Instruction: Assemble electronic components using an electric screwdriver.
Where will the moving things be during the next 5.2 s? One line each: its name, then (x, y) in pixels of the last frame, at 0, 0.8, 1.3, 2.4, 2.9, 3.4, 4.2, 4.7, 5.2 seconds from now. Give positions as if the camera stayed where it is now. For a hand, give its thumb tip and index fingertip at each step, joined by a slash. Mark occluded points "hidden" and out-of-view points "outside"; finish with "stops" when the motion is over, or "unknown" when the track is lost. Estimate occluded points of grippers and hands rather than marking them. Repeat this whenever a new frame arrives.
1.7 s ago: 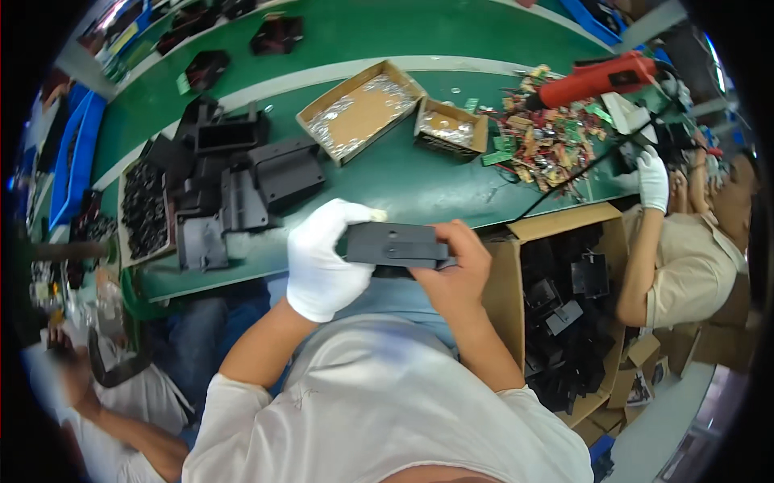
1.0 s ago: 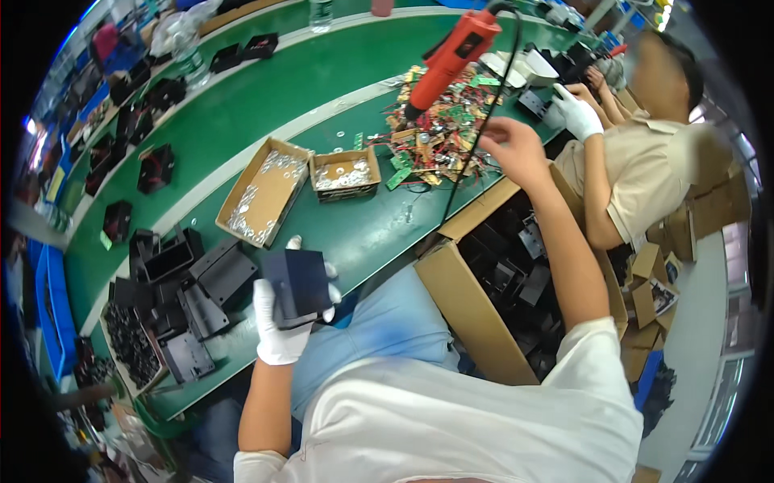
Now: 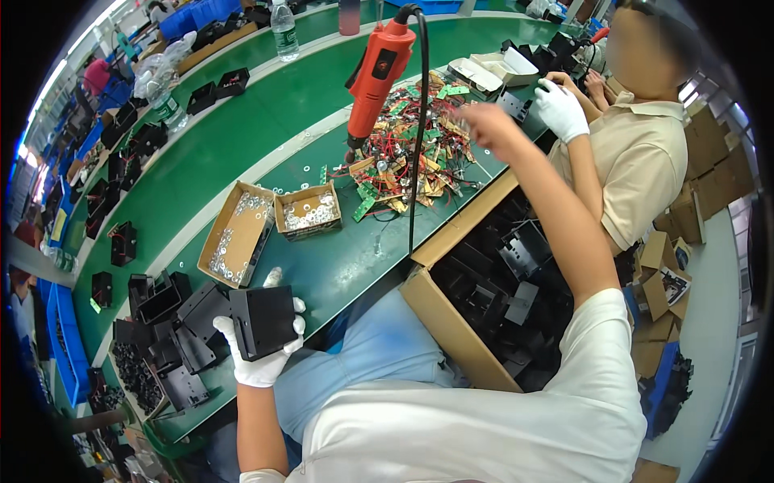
black plastic housing: (264, 321) (270, 319) (270, 326) (278, 295) (278, 295) (278, 295) (302, 296) (281, 318) (277, 319)
small circuit board with wires and knob shaft: hidden hidden (491, 101) (488, 217) (402, 270) (464, 248) (352, 237) (344, 293) (318, 292)
small circuit board with wires and knob shaft: hidden hidden hidden (462, 229) (356, 233) (319, 160) hidden hidden hidden
left hand: (211, 315)/(275, 273) (250, 315)/(280, 279) (267, 318)/(284, 282) (386, 296)/(372, 232) (382, 291)/(361, 235) (318, 202)/(315, 178) (298, 301)/(272, 283) (290, 319)/(287, 298) (292, 320)/(284, 299)
right hand: (459, 114)/(459, 123) (481, 118)/(482, 116) (463, 129)/(464, 125) (520, 228)/(519, 205) (440, 282)/(424, 256) (470, 281)/(466, 264) (344, 262)/(345, 247) (329, 314)/(322, 304) (324, 315)/(312, 307)

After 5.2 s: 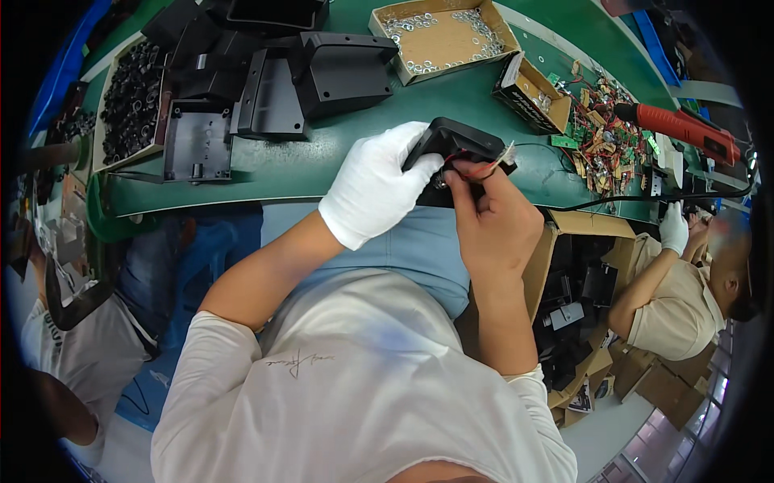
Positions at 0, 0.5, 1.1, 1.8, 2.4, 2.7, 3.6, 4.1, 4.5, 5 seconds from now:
black plastic housing: (453, 157) (452, 153) (495, 203) (482, 132) (475, 110) (505, 140) (492, 142) (489, 132) (502, 142) (504, 141)
small circuit board with wires and knob shaft: (486, 164) (456, 108) (475, 165) (442, 117) (438, 98) (462, 121) (456, 129) (452, 112) (456, 121) (460, 119)
small metal washer: hidden hidden hidden (554, 95) (518, 197) (510, 173) (503, 182) (499, 155) hidden hidden
small metal nut: hidden hidden hidden hidden hidden hidden hidden (523, 40) (512, 170) (511, 167)
left hand: (431, 164)/(440, 136) (426, 160)/(426, 103) (452, 241)/(492, 201) (457, 190)/(452, 164) (476, 159)/(467, 150) (493, 172)/(487, 166) (488, 187)/(482, 176) (479, 162)/(480, 155) (490, 177)/(487, 167) (490, 173)/(487, 166)
right hand: (465, 188)/(466, 171) (458, 219)/(458, 207) (466, 243)/(454, 243) (567, 113)/(564, 108) (532, 158)/(541, 149) (519, 178)/(527, 170) (494, 44)/(497, 41) (533, 50)/(533, 43) (517, 185)/(528, 170) (607, 161)/(618, 155)

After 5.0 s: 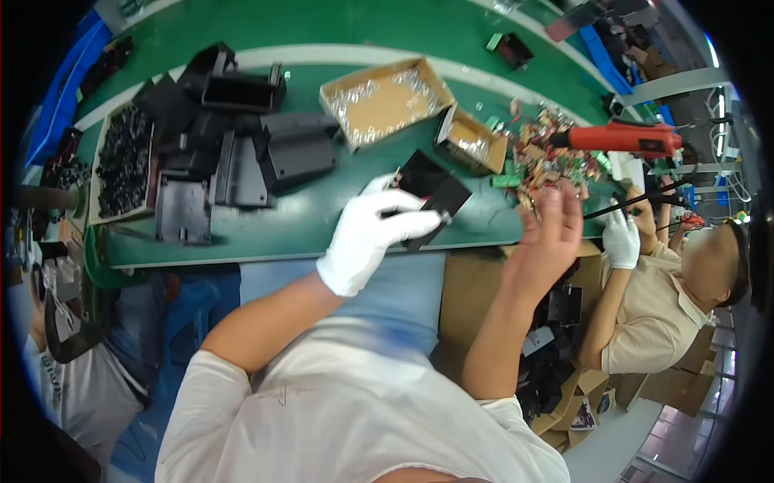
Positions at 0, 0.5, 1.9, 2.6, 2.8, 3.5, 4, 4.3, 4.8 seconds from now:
black plastic housing: (429, 196) (421, 190) (431, 183) (420, 183) (423, 184) (429, 182) (425, 182) (428, 181) (432, 180)
red electric screwdriver: (617, 139) (610, 225) (573, 283) (613, 135) (613, 135) (613, 135) (608, 138) (618, 204) (561, 256)
small circuit board with wires and knob shaft: (398, 181) (392, 173) (398, 172) (395, 165) (397, 165) stops
small metal nut: (446, 216) (438, 203) hidden hidden hidden (449, 197) (443, 191) (444, 192) hidden
left hand: (427, 224)/(426, 218) (416, 208)/(419, 214) (431, 198)/(437, 203) (409, 189)/(424, 194) (409, 191)/(423, 195) (427, 202)/(435, 202) (421, 194)/(432, 197) (422, 195)/(432, 199) (431, 195)/(438, 204)
right hand: (539, 192)/(552, 183) (642, 212)/(645, 163) (590, 335)/(604, 254) (529, 216)/(538, 201) (514, 238)/(516, 228) (460, 203)/(471, 191) (621, 133)/(616, 119) (667, 189)/(658, 152) (603, 304)/(593, 238)

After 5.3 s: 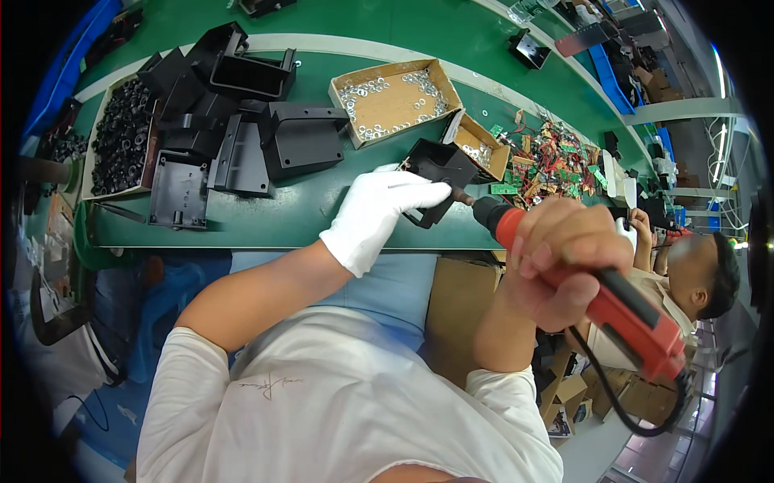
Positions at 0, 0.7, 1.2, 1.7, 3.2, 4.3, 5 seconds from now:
black plastic housing: (438, 178) (425, 167) (446, 185) (480, 236) outside outside outside
black plastic housing: hidden hidden hidden hidden hidden (361, 228) (394, 250)
red electric screwdriver: (578, 278) (593, 256) (577, 284) (636, 316) (568, 154) (618, 156) (618, 156)
small circuit board with wires and knob shaft: (405, 164) (405, 164) (407, 163) (425, 168) hidden hidden hidden
left hand: (436, 193)/(440, 200) (438, 189)/(445, 197) (440, 192)/(444, 195) (443, 226)/(436, 191) outside (362, 203)/(370, 191) (383, 232)/(399, 216)
right hand: (588, 318)/(579, 256) (624, 264)/(614, 213) (602, 299)/(577, 265) (670, 329)/(696, 257) (493, 202)/(511, 196) unknown

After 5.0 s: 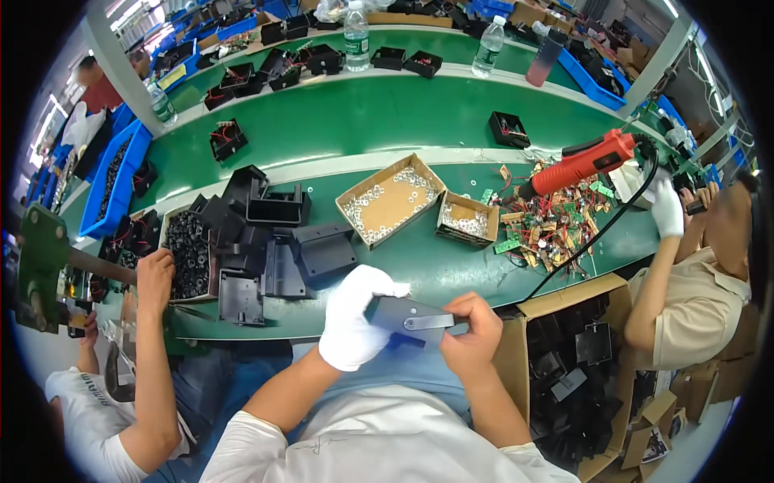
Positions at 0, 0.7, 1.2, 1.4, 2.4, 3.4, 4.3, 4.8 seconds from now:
black plastic housing: (411, 321) (424, 294) (415, 286) (418, 290) (428, 317) (414, 315) (418, 321) (421, 313)
small circuit board with wires and knob shaft: hidden hidden (493, 195) (499, 189) (467, 321) (441, 309) (418, 312) (420, 299)
left hand: (398, 309)/(404, 294) (404, 287)/(408, 268) (399, 275)/(408, 265) (404, 279)/(413, 268) (405, 308)/(414, 284) (397, 302)/(404, 280) (402, 352)/(408, 322) (415, 341)/(418, 322)
right hand: (428, 330)/(437, 303) (446, 297)/(451, 270) (516, 188)/(515, 185) (518, 179)/(518, 171) (453, 342)/(438, 335) (424, 332)/(423, 324) (430, 355)/(426, 360) (432, 351)/(431, 354)

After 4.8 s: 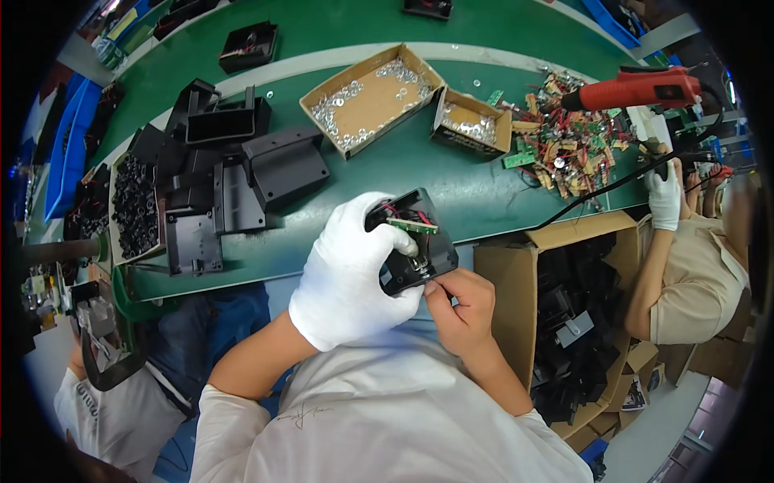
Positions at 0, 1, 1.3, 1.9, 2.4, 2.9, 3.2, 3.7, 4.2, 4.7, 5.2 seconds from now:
black plastic housing: (414, 242) (394, 195) (403, 188) (432, 178) (432, 180) (427, 174) (426, 173) (423, 188) (409, 167) (448, 194) (438, 187)
small circuit board with wires and knob shaft: (412, 225) (371, 173) (375, 167) (406, 149) (405, 152) (398, 149) (396, 150) (397, 162) (388, 144) (422, 163) (413, 160)
small metal washer: hidden hidden hidden (496, 119) (457, 199) (448, 187) (440, 186) (433, 218) (417, 169) hidden hidden
small metal nut: hidden hidden hidden hidden hidden hidden hidden hidden (417, 61) (468, 206) (450, 192)
left hand: (407, 279)/(410, 256) (402, 238)/(392, 226) (412, 225)/(402, 221) (435, 193)/(430, 205) (441, 198)/(436, 209) (433, 193)/(433, 203) (420, 188)/(429, 200) (413, 210)/(417, 219) (401, 172)/(416, 175) (444, 203)/(449, 216) (433, 191)/(443, 203)
right hand: (428, 289)/(427, 293) (486, 121)/(488, 113) (488, 123)/(485, 117) (510, 129)/(505, 122) (466, 205)/(472, 194) (458, 206)/(456, 183) (475, 172)/(480, 144) (420, 80)/(417, 77) (430, 81)/(429, 72) (477, 214)/(481, 201) (620, 101)/(626, 93)

